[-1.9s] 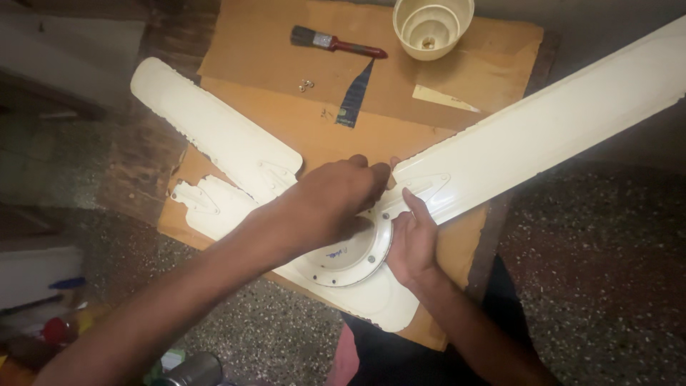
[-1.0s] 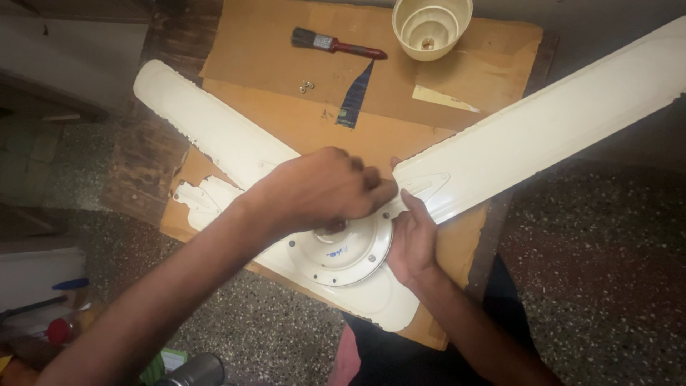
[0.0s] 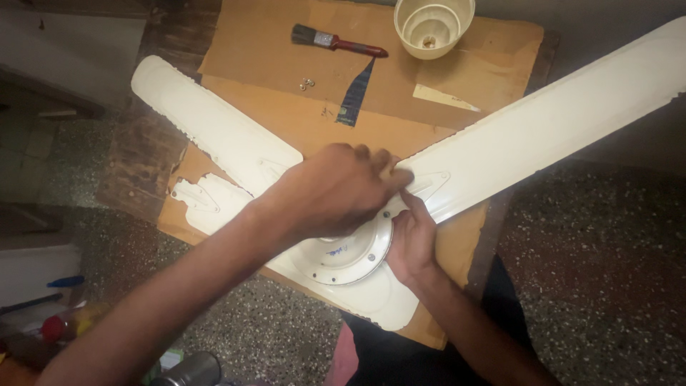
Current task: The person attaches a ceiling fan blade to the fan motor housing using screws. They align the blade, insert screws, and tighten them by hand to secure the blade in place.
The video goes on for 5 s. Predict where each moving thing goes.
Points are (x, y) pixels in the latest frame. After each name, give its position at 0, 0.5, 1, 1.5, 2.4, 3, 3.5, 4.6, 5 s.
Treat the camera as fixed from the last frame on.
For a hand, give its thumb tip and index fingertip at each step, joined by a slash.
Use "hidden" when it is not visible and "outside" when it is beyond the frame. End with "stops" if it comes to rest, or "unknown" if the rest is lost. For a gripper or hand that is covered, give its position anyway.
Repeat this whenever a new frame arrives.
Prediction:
left hand: (381, 192)/(396, 176) (384, 195)/(383, 187) (386, 170)/(364, 178) (365, 180)/(352, 190) (380, 199)/(379, 189) (372, 201)/(391, 186) (372, 194)/(384, 188) (373, 196)/(392, 172) (379, 197)/(382, 187)

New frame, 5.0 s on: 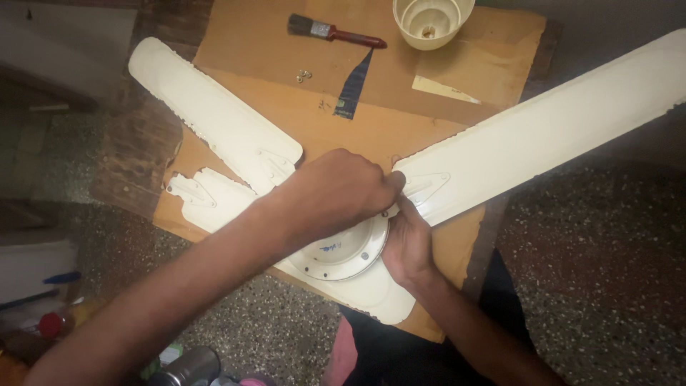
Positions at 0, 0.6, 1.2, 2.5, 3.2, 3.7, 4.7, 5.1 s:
left hand: (377, 193)/(380, 183) (372, 193)/(389, 181) (370, 198)/(388, 187) (372, 193)/(377, 176) (372, 192)/(364, 180) (384, 199)/(391, 181) (390, 200)/(393, 189) (389, 174)/(377, 160)

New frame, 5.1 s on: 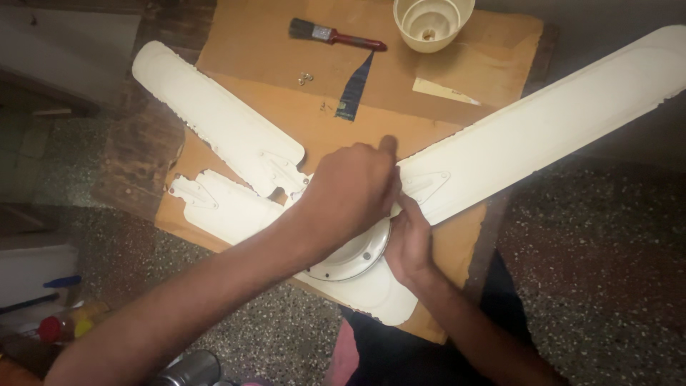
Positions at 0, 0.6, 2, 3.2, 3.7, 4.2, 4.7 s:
left hand: (392, 175)/(380, 161) (373, 193)/(377, 189) (401, 209)/(396, 186) (397, 195)/(399, 187) (401, 189)/(399, 178) (379, 174)/(374, 168) (400, 194)/(397, 185)

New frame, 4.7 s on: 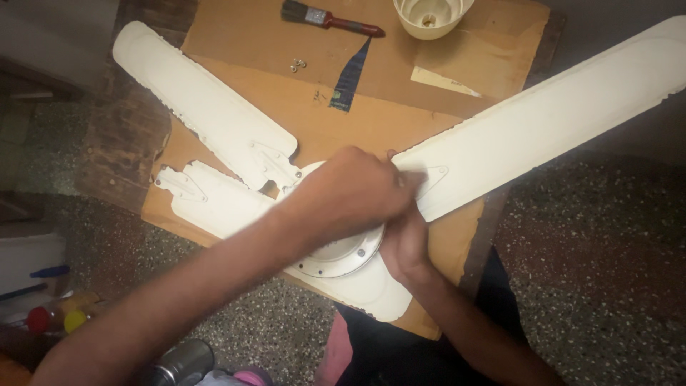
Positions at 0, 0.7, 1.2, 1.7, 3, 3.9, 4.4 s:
left hand: (395, 191)/(393, 183) (386, 187)/(387, 164) (391, 202)/(382, 190) (388, 196)/(387, 187) (392, 198)/(393, 190) (384, 163)/(365, 156) (390, 182)/(389, 172)

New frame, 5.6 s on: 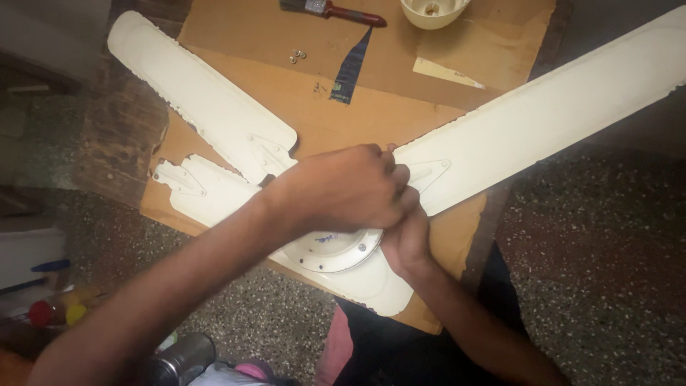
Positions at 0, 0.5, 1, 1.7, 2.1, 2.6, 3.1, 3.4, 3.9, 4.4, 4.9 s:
left hand: (390, 196)/(383, 188) (384, 190)/(381, 173) (382, 158)/(360, 163) (371, 167)/(364, 160) (391, 196)/(384, 182) (391, 182)/(388, 170) (379, 166)/(370, 166) (392, 207)/(385, 197) (391, 170)/(387, 158) (390, 158)/(365, 162) (368, 191)/(403, 169)

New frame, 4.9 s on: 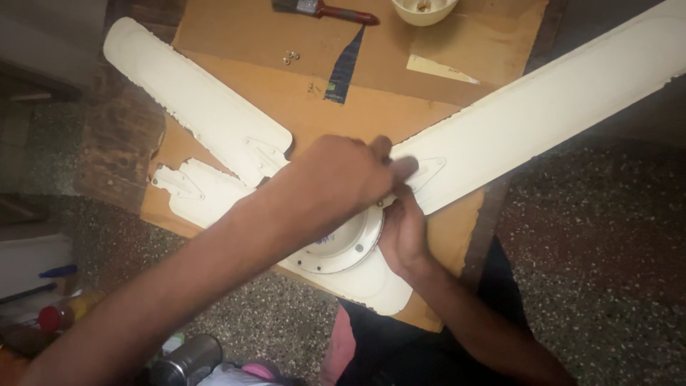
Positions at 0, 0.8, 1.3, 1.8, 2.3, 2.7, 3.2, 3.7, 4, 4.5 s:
left hand: (361, 191)/(395, 168) (361, 188)/(383, 171) (352, 185)/(384, 164) (366, 183)/(391, 162) (387, 186)/(389, 171) (392, 152)/(371, 160) (375, 178)/(368, 172) (368, 187)/(387, 189) (370, 175)/(370, 170) (392, 176)/(366, 170)

